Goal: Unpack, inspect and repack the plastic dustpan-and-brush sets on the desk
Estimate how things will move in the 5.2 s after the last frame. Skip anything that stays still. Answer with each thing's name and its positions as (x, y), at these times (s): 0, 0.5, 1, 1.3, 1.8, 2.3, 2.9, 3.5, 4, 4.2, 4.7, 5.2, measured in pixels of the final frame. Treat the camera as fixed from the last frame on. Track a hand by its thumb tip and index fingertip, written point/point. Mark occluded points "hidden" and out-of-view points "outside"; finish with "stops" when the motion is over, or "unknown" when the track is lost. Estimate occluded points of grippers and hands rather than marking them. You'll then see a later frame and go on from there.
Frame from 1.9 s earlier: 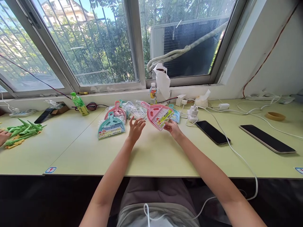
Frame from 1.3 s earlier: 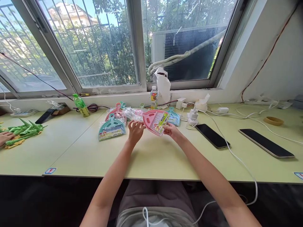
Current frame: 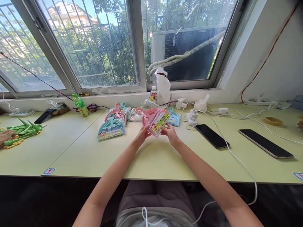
pink dustpan-and-brush set: (155, 120) (153, 122) (154, 121) (154, 120) (154, 120) (157, 122) (157, 122) (152, 125) (150, 125) (150, 124) (150, 127) (153, 124)
clear plastic bag: (148, 112) (150, 118) (151, 118) (153, 119) (153, 119) (156, 122) (156, 123) (152, 126) (151, 126) (150, 126) (151, 128) (153, 126)
left hand: (149, 124)/(152, 121) (150, 125)/(152, 122) (149, 124)/(149, 120) (155, 129)/(156, 127) (155, 130)/(155, 127) (159, 133)/(157, 128) (157, 131)/(155, 124) (146, 128)/(146, 124) (141, 128)/(144, 125) (141, 125)/(144, 125) (145, 129)/(147, 127) (148, 135)/(149, 125)
right hand: (159, 126)/(161, 124) (159, 129)/(160, 126) (158, 128)/(160, 126) (159, 129)/(161, 126) (158, 130)/(160, 126) (160, 130)/(162, 128) (159, 130)/(161, 128) (165, 128)/(162, 125) (163, 125)/(163, 126) (164, 124)/(164, 126) (163, 124)/(163, 126) (163, 123)/(164, 118)

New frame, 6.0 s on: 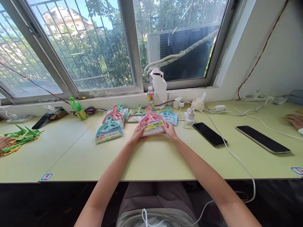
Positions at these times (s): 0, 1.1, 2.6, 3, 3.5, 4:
pink dustpan-and-brush set: (152, 124) (161, 119) (165, 116) stops
clear plastic bag: (152, 125) (160, 121) (165, 117) stops
left hand: (146, 127)/(144, 124) (138, 125)/(140, 125) (143, 131)/(146, 131) (143, 131)/(146, 131) (143, 131)/(146, 132) (141, 128)/(140, 123)
right hand: (160, 124)/(160, 123) (166, 125)/(169, 122) (163, 122)/(162, 118) (164, 119)/(164, 118) stops

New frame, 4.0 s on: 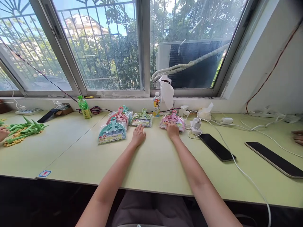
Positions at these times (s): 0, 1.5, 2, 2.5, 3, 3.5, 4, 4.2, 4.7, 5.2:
green dustpan: (142, 118) (151, 140) (148, 129) (145, 126) (149, 126) (151, 129) (150, 133) (149, 136) (155, 130) (157, 129)
green brush with gray bristles: (142, 120) (151, 143) (148, 131) (146, 127) (150, 128) (152, 130) (153, 133) (152, 136) (158, 130) (159, 130)
colorful paper label card: (142, 123) (153, 151) (147, 138) (148, 132) (152, 133) (155, 134) (157, 134) (157, 136) (163, 131) (164, 129)
clear plastic bag: (142, 120) (151, 145) (147, 132) (146, 128) (149, 129) (144, 128) (134, 131) (138, 135) (133, 133) (124, 129)
left hand: (145, 132)/(145, 127) (139, 126)/(143, 128) (144, 131)/(143, 130) (140, 128)/(138, 126) (140, 126)/(146, 128) unknown
right hand: (168, 125)/(167, 124) (158, 131)/(158, 130) (154, 138)/(151, 134) (154, 134)/(153, 136) (157, 131)/(163, 130) (158, 132)/(161, 130) (159, 130)/(160, 131) (157, 131)/(158, 132) (163, 127)/(165, 126) (166, 127)/(168, 128)

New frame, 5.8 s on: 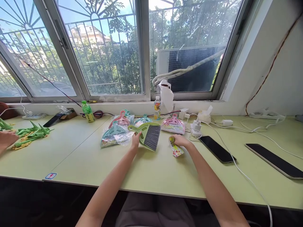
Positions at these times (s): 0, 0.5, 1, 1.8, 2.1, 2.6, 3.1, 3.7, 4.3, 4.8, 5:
green dustpan: (148, 135) (147, 135) (149, 136) (157, 153) (158, 153) (158, 150) (151, 148) (151, 149) (162, 154) (159, 153) (159, 153)
green brush with gray bristles: (150, 136) (150, 136) (152, 137) (162, 153) (162, 153) (168, 147) (179, 154) (179, 155) (168, 156) (164, 156) (164, 155)
colorful paper label card: (176, 148) (181, 156) (200, 152) (190, 149) stops
left hand: (141, 131)/(141, 131) (140, 132)/(140, 132) (144, 132)/(143, 133) (156, 137)/(156, 141) (155, 137)/(156, 141) (151, 135)/(153, 139) (144, 137)/(141, 142) (144, 137)/(138, 143) (155, 144)/(151, 150) (149, 143)/(153, 140) (148, 142)/(153, 140)
right hand: (175, 145)/(170, 140) (170, 148)/(173, 148) (179, 139)/(179, 139) (156, 142)/(158, 143) (157, 141)/(159, 143) (162, 134)/(163, 138) (173, 143)/(175, 144) (175, 145)/(177, 144) (162, 146)/(164, 145) (157, 146)/(159, 145) (156, 145)/(158, 144)

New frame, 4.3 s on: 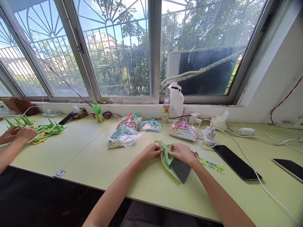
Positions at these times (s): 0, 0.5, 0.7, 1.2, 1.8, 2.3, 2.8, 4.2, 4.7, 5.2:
green dustpan: (170, 161) (167, 159) (167, 159) (169, 159) (171, 160) (169, 159) (169, 158) (156, 135) stops
green brush with gray bristles: (177, 164) (173, 163) (172, 163) (174, 162) (176, 163) (174, 162) (174, 162) (158, 137) stops
colorful paper label card: (209, 163) (209, 163) (209, 163) (209, 163) (209, 163) (209, 163) (209, 163) (186, 152) (177, 152) (178, 153)
left hand: (163, 150)/(158, 155) (156, 148)/(161, 145) (156, 146)/(161, 145) (155, 146)/(161, 143) (157, 148)/(161, 146) (158, 146)/(161, 143) (157, 147)/(163, 145) (151, 137)/(151, 135) stops
right hand: (170, 152)/(172, 151) (165, 152)/(167, 151) (164, 151)/(166, 150) (165, 150)/(167, 149) (165, 152)/(168, 151) (165, 152)/(168, 151) (165, 150)/(167, 150) (177, 146)/(179, 145) (173, 152)/(170, 145) (184, 157)/(181, 150)

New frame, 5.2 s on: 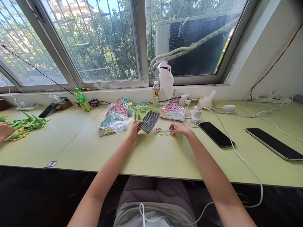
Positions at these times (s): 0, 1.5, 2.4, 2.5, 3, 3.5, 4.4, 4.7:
green dustpan: (145, 117) (154, 124) (151, 120) stops
green brush with gray bristles: (148, 119) (156, 126) (153, 121) stops
colorful paper label card: (164, 132) (160, 128) (157, 125) stops
left hand: (143, 121)/(141, 119) (153, 126)/(152, 120) (151, 127)/(147, 117) (150, 125)/(145, 117) (152, 128)/(148, 119) stops
right hand: (172, 136)/(170, 131) (160, 123)/(163, 123) (163, 118)/(164, 116) (163, 118)/(166, 117) (158, 123)/(162, 122) (159, 121)/(163, 121) (159, 123)/(159, 121) (158, 124)/(159, 122)

